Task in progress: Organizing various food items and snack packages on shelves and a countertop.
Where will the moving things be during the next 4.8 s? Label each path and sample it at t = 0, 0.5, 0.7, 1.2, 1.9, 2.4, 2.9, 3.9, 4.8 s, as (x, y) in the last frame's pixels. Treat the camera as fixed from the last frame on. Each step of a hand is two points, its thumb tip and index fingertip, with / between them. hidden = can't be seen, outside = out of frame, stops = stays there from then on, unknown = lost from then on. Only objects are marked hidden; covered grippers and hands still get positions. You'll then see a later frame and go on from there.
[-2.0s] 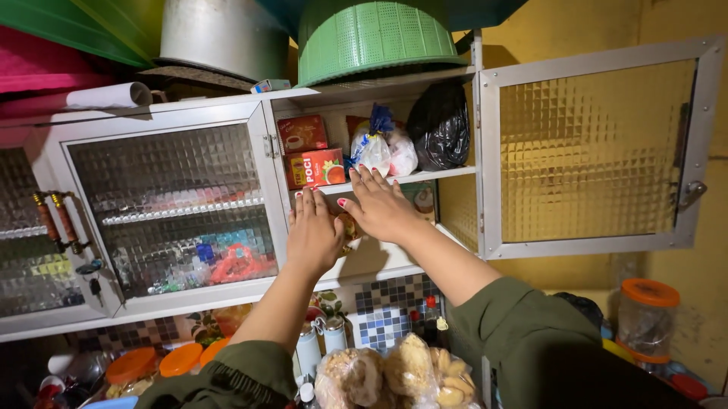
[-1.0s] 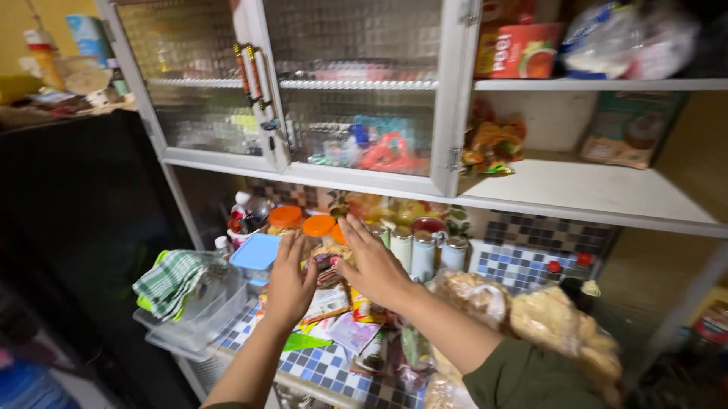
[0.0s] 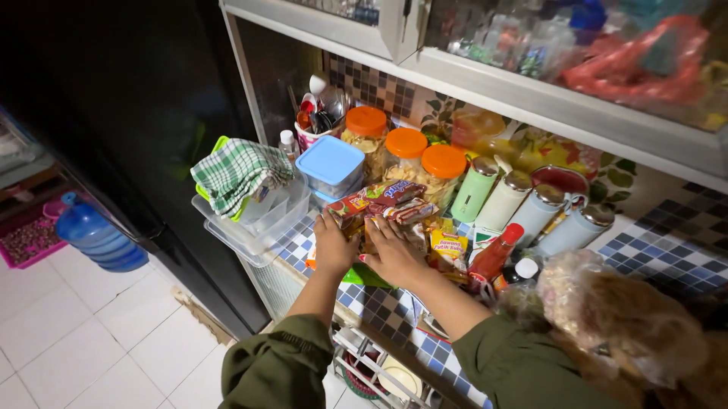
red Teh Poci tea box: (351, 207) (351, 207) (358, 202) (347, 209) (353, 219) (441, 212) (610, 228) outside outside
left hand: (357, 236)/(322, 208) (358, 226)/(323, 199) (354, 221)/(328, 201) (343, 223)/(325, 210) (340, 236)/(317, 220) (421, 226)/(399, 200) (575, 227)/(554, 204) unknown
right hand: (365, 258)/(369, 216) (371, 242)/(375, 204) (372, 241)/(377, 202) (373, 238)/(379, 199) (389, 243)/(402, 201) (484, 236)/(511, 192) (709, 275)/outside unknown

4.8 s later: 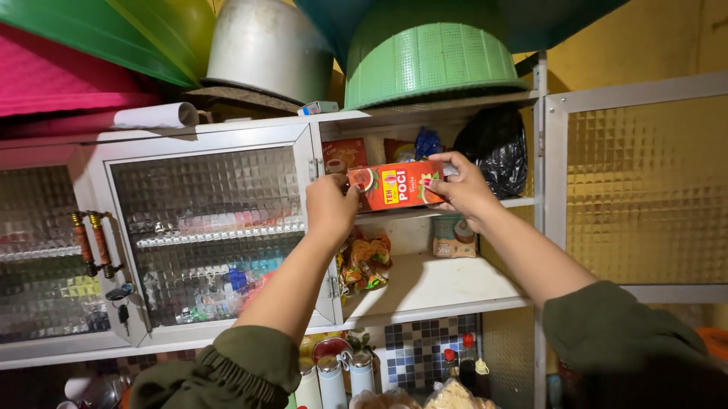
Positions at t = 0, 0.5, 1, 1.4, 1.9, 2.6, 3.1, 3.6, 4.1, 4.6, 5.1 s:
red Teh Poci tea box: (395, 186) (394, 186) (378, 170) (366, 160) (366, 152) (360, 155) (349, 158) (341, 159) (338, 165) stops
left hand: (354, 187)/(346, 180) (349, 188)/(344, 176) (327, 182)/(329, 169) (323, 185)/(312, 148) (338, 190)/(325, 152) (349, 195)/(331, 157) (354, 205)/(329, 161) (354, 206)/(332, 159) (348, 205)/(326, 165) (350, 221)/(326, 182) (354, 260)/(325, 219)
right hand: (428, 183)/(430, 161) (427, 183)/(430, 160) (409, 170)/(417, 147) (395, 160)/(406, 138) (395, 151)/(413, 129) (385, 153)/(395, 143) (377, 161)/(384, 141) (363, 171)/(371, 137) (356, 198)/(356, 158) (360, 219)/(360, 178) (360, 252)/(361, 206)

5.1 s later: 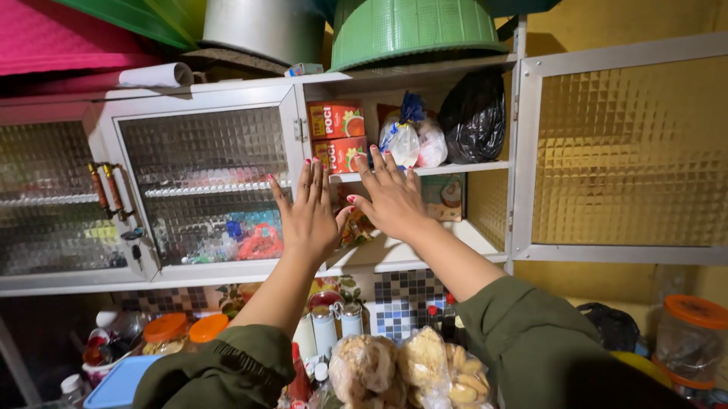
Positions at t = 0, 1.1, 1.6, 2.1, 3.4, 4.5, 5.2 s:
dark red and white snack packet: hidden outside outside outside outside (202, 405) outside
left hand: (349, 206)/(323, 167) outside outside outside outside outside outside
right hand: (354, 198)/(357, 156) outside/(249, 383) outside outside outside outside/(238, 408) outside/(248, 395)

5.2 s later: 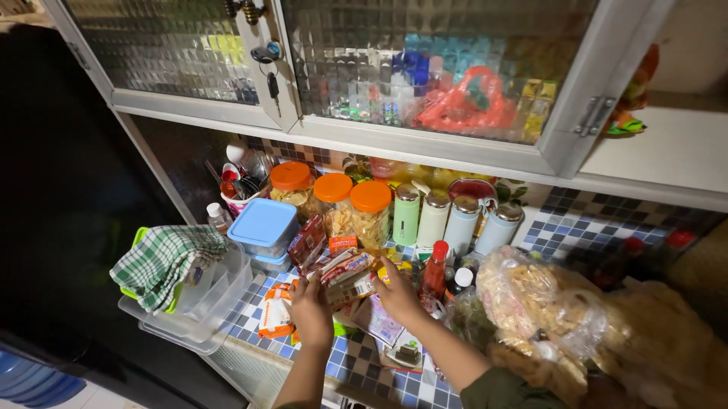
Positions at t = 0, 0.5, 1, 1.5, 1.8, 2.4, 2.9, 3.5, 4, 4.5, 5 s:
dark red and white snack packet: (345, 273) (359, 291) (367, 297) (374, 295) (410, 280) (679, 250) outside outside outside (715, 116) (694, 114)
left hand: (322, 285)/(319, 271) (343, 319)/(341, 294) (329, 304)/(320, 301) (344, 298)/(353, 302) (375, 277)/(382, 288) (666, 266)/(632, 228) outside outside/(718, 142) outside/(716, 129) outside/(718, 145) outside/(704, 134)
right hand: (371, 280)/(383, 254) (388, 282)/(385, 279) (393, 300)/(396, 279) (406, 301)/(407, 279) (448, 293)/(446, 271) outside outside outside outside outside outside/(707, 104)

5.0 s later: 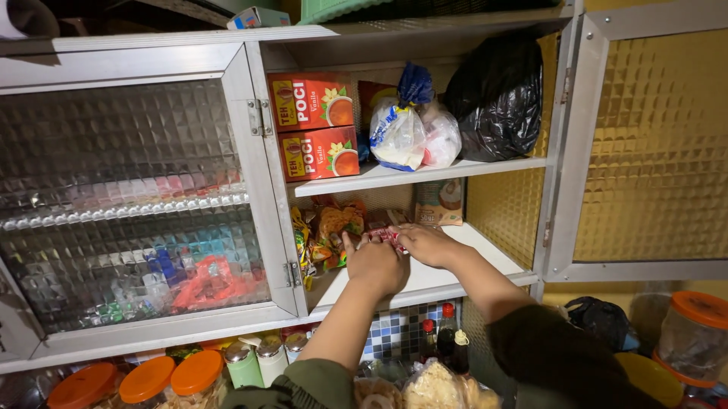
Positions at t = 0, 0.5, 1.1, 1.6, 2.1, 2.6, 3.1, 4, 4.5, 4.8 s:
left hand: (402, 254)/(387, 249) (399, 253)/(387, 232) (398, 274)/(379, 244) (343, 374)/(327, 328) outside outside outside outside outside outside
right hand: (400, 235)/(392, 226) (399, 239)/(396, 222) (407, 264)/(402, 229) (351, 366)/(343, 310) outside outside outside outside outside outside

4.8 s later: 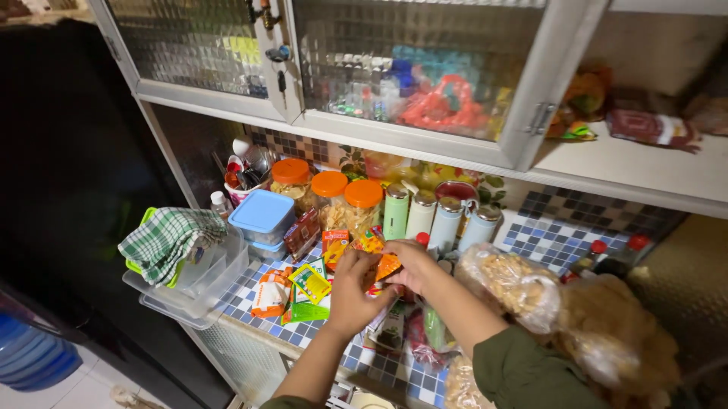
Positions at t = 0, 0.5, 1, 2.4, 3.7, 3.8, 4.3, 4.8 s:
orange snack packet with white back label: (370, 257) (400, 251) (491, 258) (663, 211) (646, 105) (649, 102) (650, 108) (655, 104)
left hand: (391, 289)/(378, 259) (362, 229)/(345, 228) (443, 229)/(448, 244) (598, 164)/(591, 179) (574, 116)/(584, 89) (590, 107)/(600, 84) (633, 122)/(626, 103) (647, 117)/(635, 86)
right hand: (384, 247)/(380, 248) (429, 237)/(411, 225) (532, 233)/(505, 226) outside/(705, 173) (685, 91)/(679, 97) (683, 91)/(679, 96) (677, 96)/(680, 110) (660, 110)/(682, 104)

